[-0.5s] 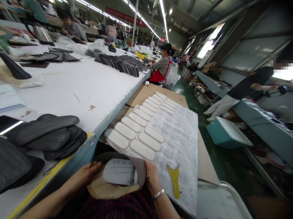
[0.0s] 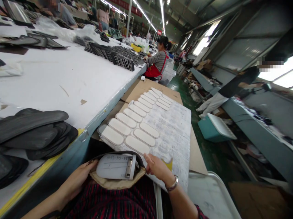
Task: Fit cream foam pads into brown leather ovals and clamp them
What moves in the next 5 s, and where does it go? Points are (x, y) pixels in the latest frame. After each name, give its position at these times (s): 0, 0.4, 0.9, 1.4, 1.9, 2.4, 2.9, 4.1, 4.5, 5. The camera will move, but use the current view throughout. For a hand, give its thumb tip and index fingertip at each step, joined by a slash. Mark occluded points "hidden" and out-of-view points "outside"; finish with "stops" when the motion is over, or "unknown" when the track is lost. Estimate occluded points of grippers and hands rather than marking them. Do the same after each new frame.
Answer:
left hand: (101, 163)/(102, 161) (103, 167)/(105, 164) (103, 168)/(105, 166) (106, 166)/(110, 164) (106, 166)/(107, 161) (110, 160)/(112, 152) (113, 158)/(114, 158) unknown
right hand: (143, 157)/(143, 160) (130, 168)/(131, 164) (135, 165)/(133, 163) (137, 164)/(135, 163) (142, 166)/(138, 161) (144, 163)/(143, 153) (140, 163)/(142, 165) (147, 160)/(147, 168) (146, 168)/(148, 175) (148, 168)/(149, 176)

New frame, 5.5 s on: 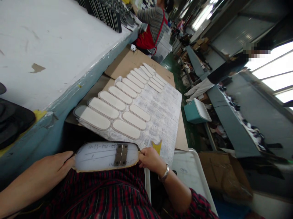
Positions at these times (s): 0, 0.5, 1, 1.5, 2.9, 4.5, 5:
left hand: (75, 158)/(73, 164) (73, 160)/(70, 165) (75, 155)/(69, 166) (81, 151)/(67, 161) (79, 155)/(70, 162) unknown
right hand: (140, 156)/(140, 162) (140, 155)/(142, 161) (140, 154)/(138, 161) (141, 152)/(142, 160) (142, 154)/(142, 160) (138, 145)/(138, 152) (136, 168)/(136, 168)

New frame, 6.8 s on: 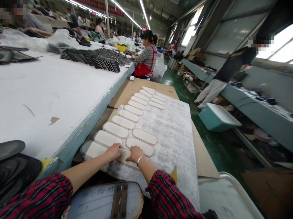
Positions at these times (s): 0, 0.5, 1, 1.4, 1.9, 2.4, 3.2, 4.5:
cream oval foam pad: (128, 158) (130, 158) (140, 160) outside (100, 213) (99, 214) (97, 213) (103, 208)
left hand: (122, 152)/(121, 149) (125, 149)/(124, 147) (135, 155)/(139, 145) (47, 178)/(71, 164) outside/(77, 197) outside/(77, 196) outside/(110, 217) outside/(131, 205)
right hand: (125, 161)/(131, 150) (130, 160)/(134, 147) (142, 174)/(150, 152) outside/(132, 197) outside/(111, 201) outside/(111, 204) outside/(111, 201) (144, 199)/(146, 206)

